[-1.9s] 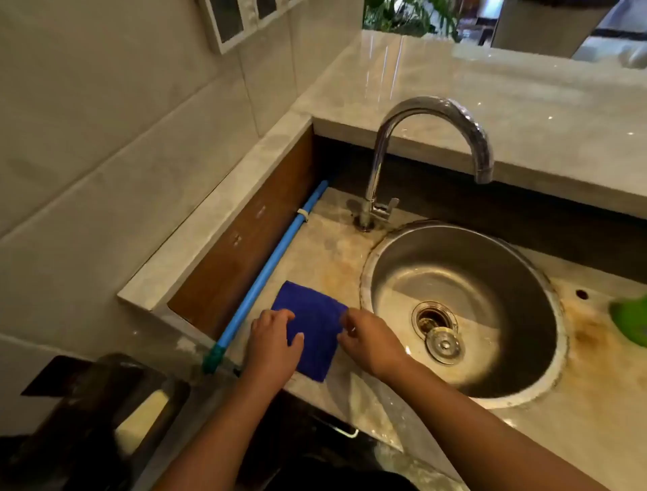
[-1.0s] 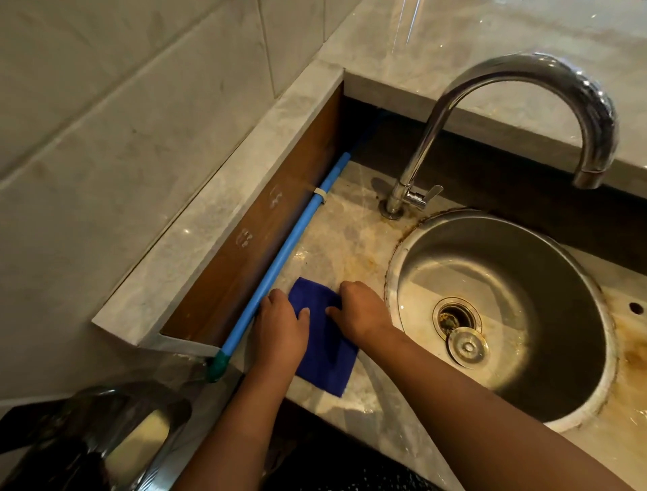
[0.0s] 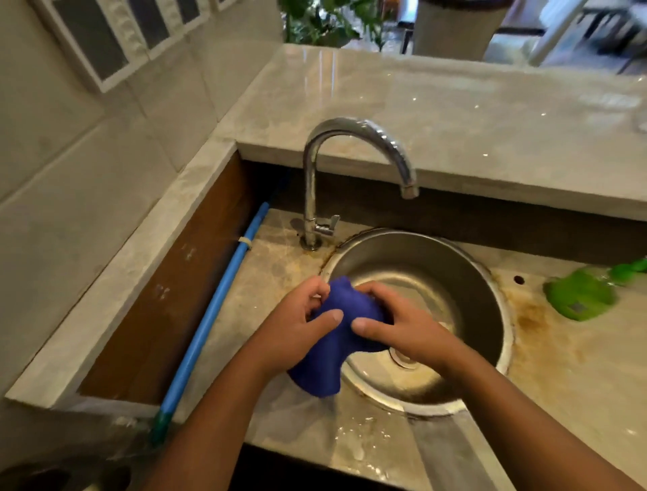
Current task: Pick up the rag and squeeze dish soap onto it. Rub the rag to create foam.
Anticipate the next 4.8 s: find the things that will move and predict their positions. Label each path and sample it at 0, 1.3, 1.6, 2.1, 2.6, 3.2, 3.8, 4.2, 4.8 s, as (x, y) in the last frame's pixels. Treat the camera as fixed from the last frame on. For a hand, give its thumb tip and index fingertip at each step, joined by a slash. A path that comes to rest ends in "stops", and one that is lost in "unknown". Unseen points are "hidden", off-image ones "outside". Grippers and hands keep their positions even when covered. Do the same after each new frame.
blue cloth rag: (337, 336) (565, 300) (573, 329) (590, 316) (599, 302) (605, 303) (591, 298) (530, 303) (404, 338)
left hand: (341, 312)/(337, 307) (605, 284)/(584, 259) (578, 299)/(570, 281) (590, 291)/(595, 294) (597, 276)/(593, 280) (606, 279)/(599, 279) (579, 274)/(588, 272) (518, 279)/(548, 281) (375, 290)/(422, 302)
right hand: (347, 320)/(344, 297) (555, 232)/(589, 240) (560, 248)/(582, 258) outside/(643, 239) (601, 229)/(584, 252) (597, 241)/(599, 258) (602, 226)/(591, 244) (587, 261)/(538, 285) (423, 298)/(429, 303)

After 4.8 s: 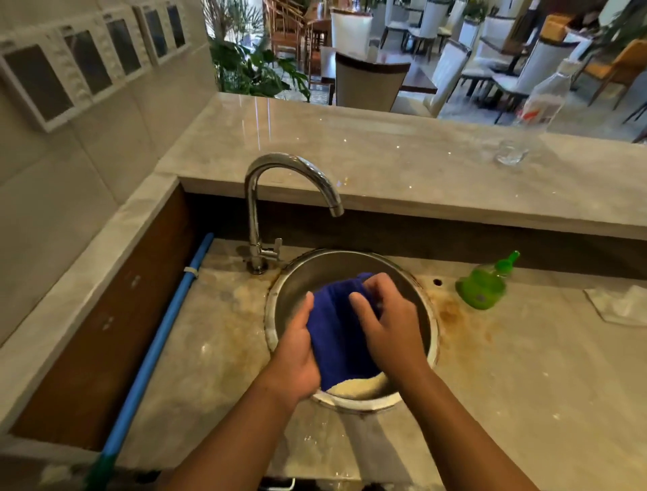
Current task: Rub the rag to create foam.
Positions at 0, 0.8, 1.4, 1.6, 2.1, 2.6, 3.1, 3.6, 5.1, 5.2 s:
blue cloth rag: (341, 332) (335, 318) (331, 306) (349, 318) (355, 319) (340, 315) (354, 323) (358, 318) (350, 327) (352, 328)
left hand: (313, 295)/(353, 300) (326, 291)/(356, 288) (332, 298)/(360, 292) (326, 303)/(359, 298) (330, 297)/(366, 295) (324, 287)/(359, 287) (339, 300)/(370, 298) (313, 284)/(329, 302) (329, 292)/(347, 298) (329, 290)/(347, 297)
right hand: (351, 293)/(356, 297) (332, 301)/(334, 305) (329, 309)/(332, 310) (358, 281)/(359, 285) (362, 284)/(364, 290) (345, 318)/(346, 326) (356, 286)/(357, 297) (396, 277)/(386, 286) (356, 296)/(352, 325) (358, 294)/(352, 324)

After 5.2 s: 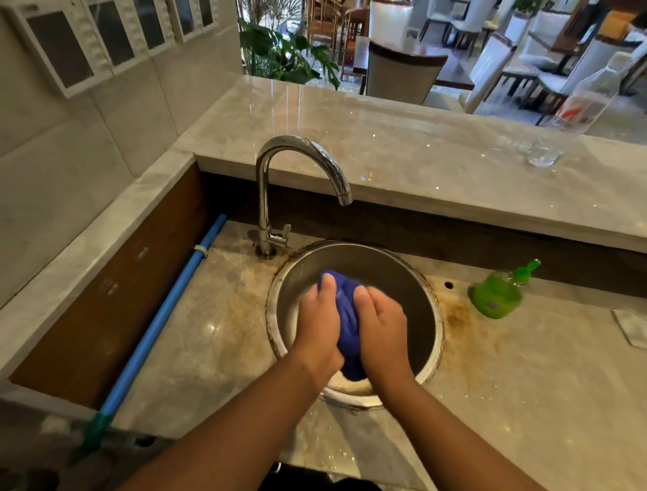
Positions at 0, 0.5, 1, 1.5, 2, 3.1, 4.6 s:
blue cloth rag: (348, 319) (346, 302) (377, 307) (388, 322) (389, 313) (392, 294) (380, 313)
left hand: (329, 279)/(348, 287) (315, 246)/(324, 255) (368, 297)/(371, 311) (382, 324)/(389, 343) (388, 314)/(387, 335) (391, 300)/(395, 320) (374, 271)/(389, 287)
right hand: (356, 286)/(348, 316) (378, 268)/(365, 286) (383, 286)/(366, 289) (394, 285)/(381, 290) (394, 282)/(383, 286) (404, 266)/(393, 270) (394, 280)/(378, 303)

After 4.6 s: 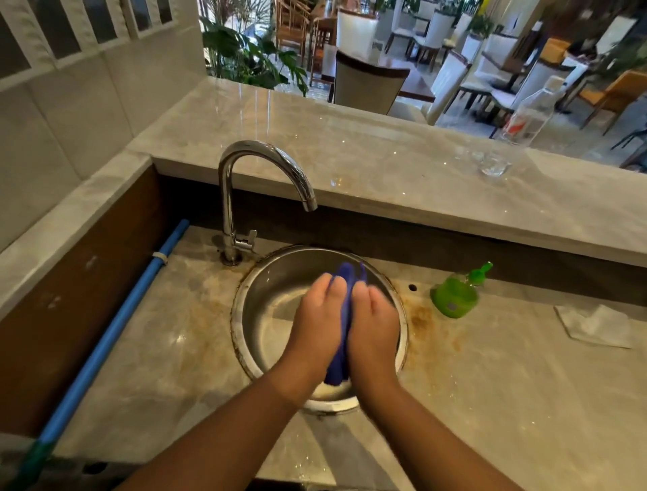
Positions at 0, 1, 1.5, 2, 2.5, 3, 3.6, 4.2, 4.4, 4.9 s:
blue cloth rag: (345, 319) (332, 303) (340, 306) (331, 316) (343, 349) (344, 322) (344, 324) (307, 305) (287, 300) (243, 291)
left hand: (338, 277)/(353, 293) (333, 302)/(352, 315) (327, 303)/(348, 322) (329, 291)/(345, 308) (347, 305)/(363, 314) (319, 276)/(321, 269) (340, 309)/(325, 277) (294, 295)/(303, 295) (272, 287)/(282, 286) (225, 275)/(239, 274)
right hand: (358, 285)/(343, 309) (339, 302)/(328, 328) (328, 312)/(313, 339) (340, 297)/(326, 319) (357, 294)/(352, 317) (396, 274)/(375, 286) (369, 283)/(367, 280) (313, 264)/(315, 262) (308, 273)/(309, 281) (257, 225)/(247, 228)

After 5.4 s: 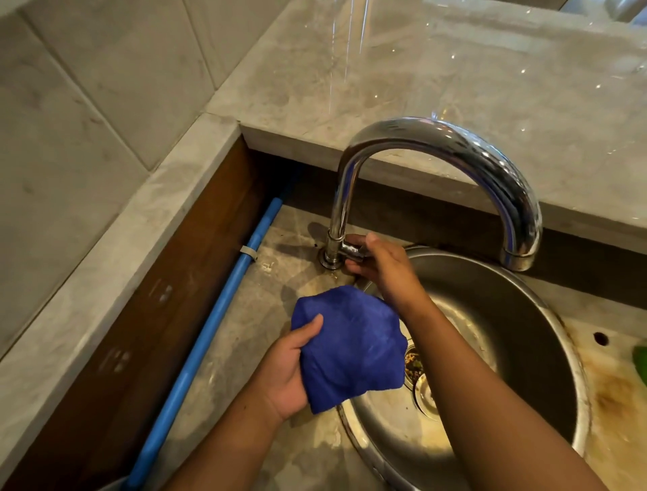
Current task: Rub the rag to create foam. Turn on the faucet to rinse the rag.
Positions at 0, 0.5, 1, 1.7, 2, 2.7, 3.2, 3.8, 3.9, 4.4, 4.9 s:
blue cloth rag: (350, 346) (343, 353) (367, 346) (443, 339) (449, 344) (450, 307) (446, 330) (452, 340) (456, 336) (446, 323) (445, 299)
left hand: (328, 320)/(344, 314) (321, 326)/(336, 319) (347, 319)/(365, 313) (442, 309)/(449, 310) (443, 313)/(453, 321) (442, 296)/(469, 309) (444, 303)/(438, 303) (448, 306)/(444, 308) (452, 323)/(449, 307) (436, 305)/(434, 293) (443, 288)/(450, 301)
right hand: (367, 235)/(346, 238) (359, 252)/(344, 244) (399, 258)/(381, 259) (473, 312)/(440, 321) (474, 316)/(454, 319) (445, 312)/(453, 303) (480, 298)/(475, 306) (470, 312)/(473, 308) (480, 308)/(483, 300) (477, 298)/(472, 298) (456, 279)/(455, 288)

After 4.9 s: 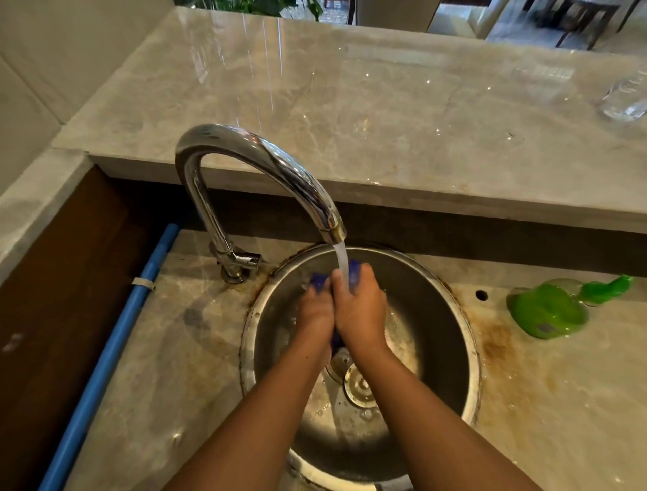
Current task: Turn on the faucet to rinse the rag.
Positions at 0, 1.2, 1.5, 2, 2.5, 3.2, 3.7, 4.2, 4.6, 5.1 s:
blue cloth rag: (337, 289) (346, 325) (347, 328) (342, 321) (341, 328) (349, 318) (336, 314) (346, 308) (346, 310) (333, 288)
left hand: (335, 279)/(345, 290) (319, 303)/(324, 300) (337, 300)/(353, 313) (343, 290)/(337, 281) (320, 286)/(322, 294) (357, 298)/(342, 280) (320, 279)/(332, 283) (338, 283)/(338, 272) (347, 289)/(356, 293) (342, 286)/(357, 298)
right hand: (339, 268)/(342, 277) (366, 298)/(364, 290) (356, 298)/(352, 285) (368, 300)/(348, 300) (360, 279)/(351, 291) (355, 268)/(350, 286) (336, 285)/(336, 285) (367, 274)/(355, 281) (356, 269)/(353, 281) (330, 291)/(327, 300)

